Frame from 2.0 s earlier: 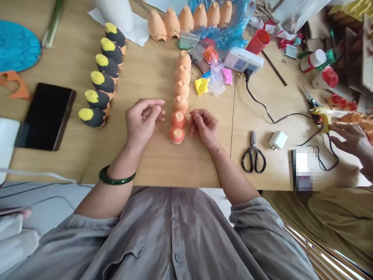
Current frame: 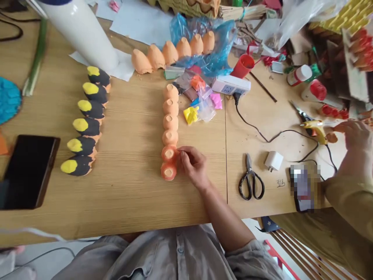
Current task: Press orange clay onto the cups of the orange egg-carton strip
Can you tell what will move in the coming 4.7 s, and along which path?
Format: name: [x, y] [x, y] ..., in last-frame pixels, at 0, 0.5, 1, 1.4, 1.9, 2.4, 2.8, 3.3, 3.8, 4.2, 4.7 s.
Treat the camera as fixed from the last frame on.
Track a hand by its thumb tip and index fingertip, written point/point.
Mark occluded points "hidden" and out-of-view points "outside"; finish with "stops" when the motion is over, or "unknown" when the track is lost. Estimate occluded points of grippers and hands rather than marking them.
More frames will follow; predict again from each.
right hand: [179, 152]/[175, 153] [177, 148]/[178, 148] [171, 153]/[179, 148] [174, 155]/[177, 151] [173, 159]/[173, 153] [165, 198]/[170, 187] [159, 205]/[167, 197] [156, 204]/[164, 199] [154, 204]/[162, 199] [153, 204]/[162, 200] [151, 208]/[161, 201]

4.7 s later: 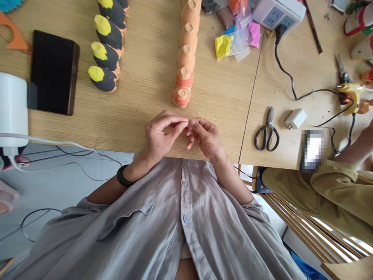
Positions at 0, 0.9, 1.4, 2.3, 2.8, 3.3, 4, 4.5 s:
orange egg-carton strip with clay-covered end cups: [188, 45] [188, 45] [188, 45] [188, 45] [190, 50] [194, 58] [194, 61] [193, 55]
left hand: [186, 121]/[189, 123] [182, 117]/[182, 120] [178, 106]/[177, 105] [172, 104]/[167, 88] [184, 102]/[185, 102] [194, 107]/[191, 108] [204, 109]/[198, 113] [203, 102]/[187, 105]
right hand: [188, 118]/[188, 128] [187, 115]/[189, 123] [186, 113]/[189, 115] [187, 100]/[190, 110] [195, 98]/[196, 110] [203, 111]/[202, 111] [197, 116]/[196, 112] [210, 77]/[208, 85]

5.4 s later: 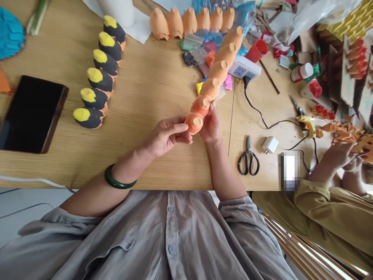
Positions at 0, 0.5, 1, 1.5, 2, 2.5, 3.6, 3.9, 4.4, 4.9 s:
orange egg-carton strip with clay-covered end cups: [216, 79] [211, 81] [208, 80] [205, 81] [206, 80] [204, 80] [202, 83] [201, 83] [197, 84] [196, 76]
left hand: [193, 126]/[191, 123] [196, 129]/[190, 125] [198, 133]/[190, 126] [195, 128]/[188, 129] [199, 132]/[187, 129] [199, 132]/[190, 134] [196, 132]/[193, 139] [194, 129]/[191, 138] [193, 124]/[187, 136] [189, 121]/[181, 130]
right hand: [206, 93]/[200, 105] [206, 93]/[196, 102] [203, 94]/[197, 103] [198, 95]/[193, 104] [201, 96]/[195, 104] [207, 97]/[196, 105] [205, 106]/[196, 111] [202, 107]/[194, 111] [193, 106]/[190, 113] [196, 93]/[187, 112]

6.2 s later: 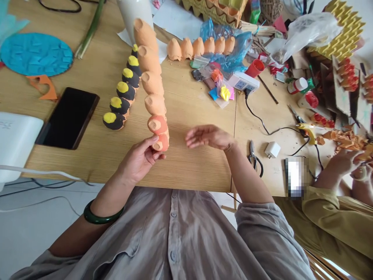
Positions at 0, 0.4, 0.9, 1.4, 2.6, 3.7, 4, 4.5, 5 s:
orange egg-carton strip with clay-covered end cups: [153, 90] [176, 97] [176, 101] [180, 111] stops
left hand: [164, 137]/[153, 145] [177, 133]/[167, 144] [181, 138]/[172, 151] [174, 138]/[169, 145] [176, 148]/[180, 146] [167, 136]/[172, 137] [171, 136]/[170, 121] [176, 144]/[183, 140] [182, 151]/[184, 156]
right hand: [198, 139]/[191, 129] [203, 118]/[204, 114] [196, 126]/[199, 126] [197, 146]/[198, 138] [188, 144]/[184, 141] [186, 146]/[185, 148] [186, 144]/[186, 148] [187, 145]/[185, 151] [186, 149]/[185, 158]

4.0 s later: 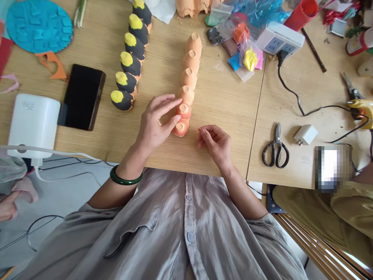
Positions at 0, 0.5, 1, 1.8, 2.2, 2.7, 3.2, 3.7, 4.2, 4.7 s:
orange egg-carton strip with clay-covered end cups: [188, 84] [188, 84] [188, 84] [188, 84] [188, 84] [188, 84] [188, 83] [187, 84] [186, 83] [216, 65]
small bit of orange clay: [199, 129] [198, 132] [199, 135] [198, 135] [191, 135] [191, 126] [187, 123] [185, 125] hidden hidden
left hand: [182, 117]/[181, 100] [188, 127]/[195, 121] [195, 135]/[196, 140] [184, 130]/[189, 131] [187, 137]/[191, 133] [181, 133]/[177, 113] [181, 134]/[179, 115] [186, 135]/[180, 116] [183, 133]/[180, 116] [196, 128]/[194, 107]
right hand: [199, 126]/[199, 132] [201, 127]/[198, 135] [198, 132]/[198, 142] [193, 136]/[195, 132] [190, 135]/[190, 141] [184, 121]/[190, 129] [185, 122]/[183, 125] [186, 127]/[179, 127] [187, 121]/[186, 124] [201, 85]/[197, 104]

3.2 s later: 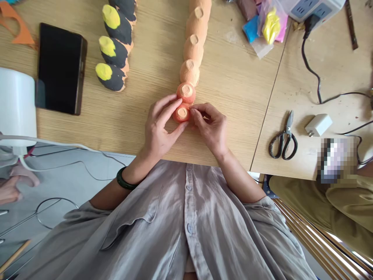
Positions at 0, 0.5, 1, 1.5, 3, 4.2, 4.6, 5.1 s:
orange egg-carton strip with clay-covered end cups: [192, 58] [192, 58] [191, 56] [233, 29] [265, 36] [263, 33] [256, 37] [251, 32]
left hand: [183, 121]/[182, 99] [189, 123]/[182, 100] [186, 121]/[182, 100] [203, 115]/[200, 89] [210, 86]/[212, 79] [212, 99]/[212, 78] [204, 89]/[208, 86] [205, 87]/[204, 98]
right hand: [188, 108]/[185, 111] [189, 114]/[181, 114] [191, 106]/[189, 110] [212, 58]/[203, 86] [210, 75]/[211, 79] [219, 69]/[218, 77] [210, 79]/[215, 83] [224, 73]/[218, 88]

